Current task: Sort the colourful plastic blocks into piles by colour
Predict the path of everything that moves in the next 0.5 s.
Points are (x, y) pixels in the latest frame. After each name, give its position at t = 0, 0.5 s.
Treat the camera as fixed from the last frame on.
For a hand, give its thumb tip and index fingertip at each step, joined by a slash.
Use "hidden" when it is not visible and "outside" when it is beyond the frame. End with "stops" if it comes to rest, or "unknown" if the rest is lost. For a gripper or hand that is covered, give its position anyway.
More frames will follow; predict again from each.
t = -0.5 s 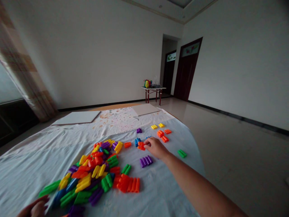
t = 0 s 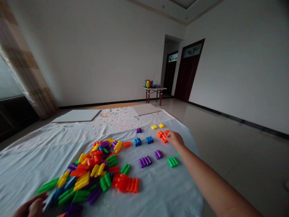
right hand: (168, 138)/(167, 138) (162, 136)/(161, 135)

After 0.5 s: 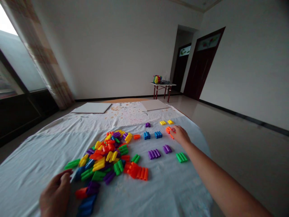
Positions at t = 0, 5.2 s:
orange plastic block: (142, 174) (177, 126)
right hand: (170, 131)/(170, 130) (177, 125)/(179, 122)

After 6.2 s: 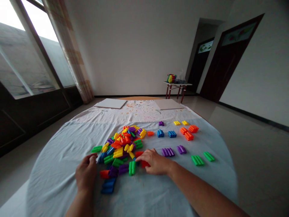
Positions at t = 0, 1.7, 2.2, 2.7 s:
orange plastic block: (144, 163) (190, 125) (186, 126) (194, 128)
right hand: (146, 169)/(135, 162) (190, 130)/(185, 122) (188, 129)/(181, 125) (170, 136)/(165, 132)

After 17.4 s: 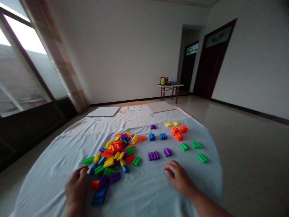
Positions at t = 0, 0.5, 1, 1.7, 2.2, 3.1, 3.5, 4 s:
green plastic block: (88, 161) (88, 161) (88, 161) (86, 162) (84, 155) (157, 177) stops
left hand: (83, 169)/(86, 168) (86, 169)/(89, 168) (85, 169)/(88, 170) (85, 165)/(83, 160) (83, 157)/(83, 161) (95, 163)/(96, 160) (82, 169)/(83, 168) (82, 171)/(87, 172)
right hand: (167, 171)/(163, 171) (166, 173)/(164, 174) (166, 173)/(164, 174) (167, 170)/(163, 172) (167, 170)/(163, 170) (162, 176)/(161, 171) (145, 153)/(142, 143) (138, 146)/(134, 142)

